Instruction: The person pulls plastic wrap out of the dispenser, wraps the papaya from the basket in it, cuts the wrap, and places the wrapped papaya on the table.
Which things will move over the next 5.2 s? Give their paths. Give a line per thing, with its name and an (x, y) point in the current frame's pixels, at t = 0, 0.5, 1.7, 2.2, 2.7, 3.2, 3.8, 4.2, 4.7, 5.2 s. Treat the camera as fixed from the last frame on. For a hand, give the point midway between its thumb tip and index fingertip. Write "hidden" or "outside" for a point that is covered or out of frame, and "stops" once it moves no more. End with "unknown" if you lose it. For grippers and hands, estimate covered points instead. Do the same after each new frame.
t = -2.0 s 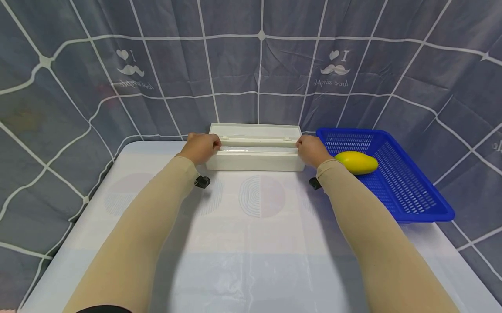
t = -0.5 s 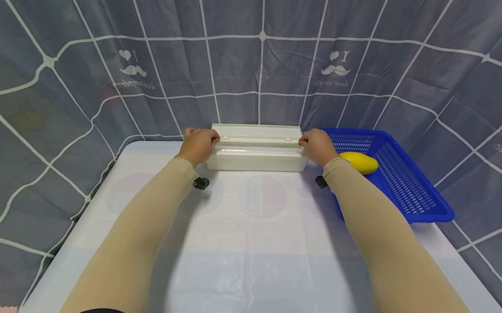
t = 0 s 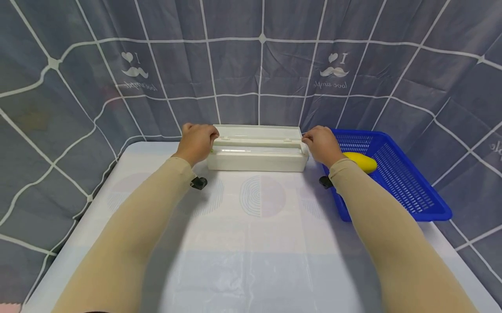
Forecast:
clear plastic wrap sheet: (260, 145) (259, 143) (262, 139) (262, 136) (263, 134) (265, 131) (265, 133) (265, 141) (265, 155) (264, 167)
left hand: (215, 136) (214, 131) (211, 123) (207, 117) (205, 110) (202, 106) (199, 110) (196, 126) (196, 153) (196, 180)
right hand: (301, 140) (305, 137) (318, 126) (324, 122) (329, 117) (334, 112) (341, 116) (343, 132) (342, 157) (337, 184)

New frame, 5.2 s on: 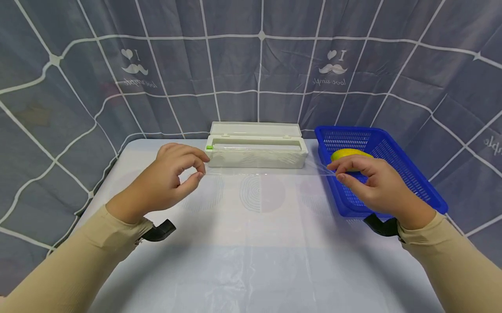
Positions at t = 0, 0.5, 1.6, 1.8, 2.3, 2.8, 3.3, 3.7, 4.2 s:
clear plastic wrap sheet: (264, 163) (262, 181) (260, 191) stops
left hand: (196, 175) (201, 208) (209, 234) (210, 237) (210, 239) (206, 240) (213, 220) stops
right hand: (335, 179) (325, 210) (309, 233) (308, 236) (309, 243) (314, 250) (304, 232) stops

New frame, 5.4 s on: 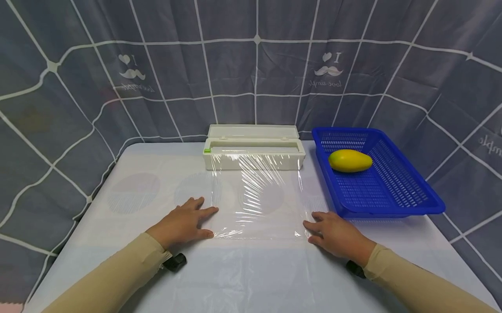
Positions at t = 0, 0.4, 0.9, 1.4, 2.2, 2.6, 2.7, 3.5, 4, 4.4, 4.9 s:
yellow papaya: (350, 161) (350, 161) (350, 161) (350, 161) (346, 162) (346, 162) (346, 162) (350, 146) (331, 138) (298, 150) (272, 167)
right hand: (303, 234) (305, 235) (317, 217) (345, 148) (349, 159) (348, 162) (348, 162) (350, 148) (332, 139) (300, 150) (274, 168)

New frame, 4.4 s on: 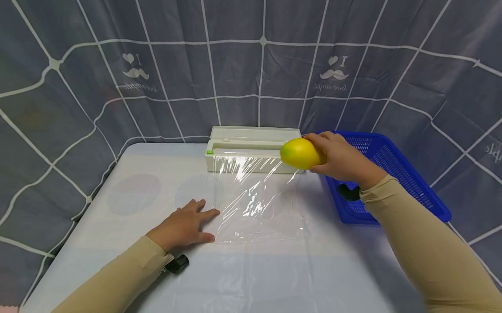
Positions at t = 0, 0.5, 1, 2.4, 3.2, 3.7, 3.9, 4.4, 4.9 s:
yellow papaya: (303, 154) (277, 171) (256, 190) (253, 202) stops
right hand: (304, 154) (278, 172) (258, 190) (251, 202) (253, 200) (264, 197) (276, 206) (301, 243) (302, 244)

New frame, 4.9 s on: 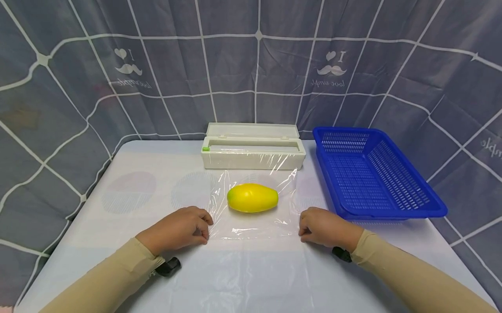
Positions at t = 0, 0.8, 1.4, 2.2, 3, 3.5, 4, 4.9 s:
yellow papaya: (253, 197) (253, 197) (253, 197) (252, 194) (253, 187) (252, 184) stops
clear plastic wrap sheet: (254, 196) (254, 194) (255, 189) (254, 181) (254, 178) stops
left hand: (203, 243) (202, 239) (200, 232) (202, 208) (207, 183) (210, 180) (213, 180) (215, 181)
right hand: (300, 241) (300, 234) (303, 222) (301, 194) (296, 179) (294, 180) (294, 181) (266, 185)

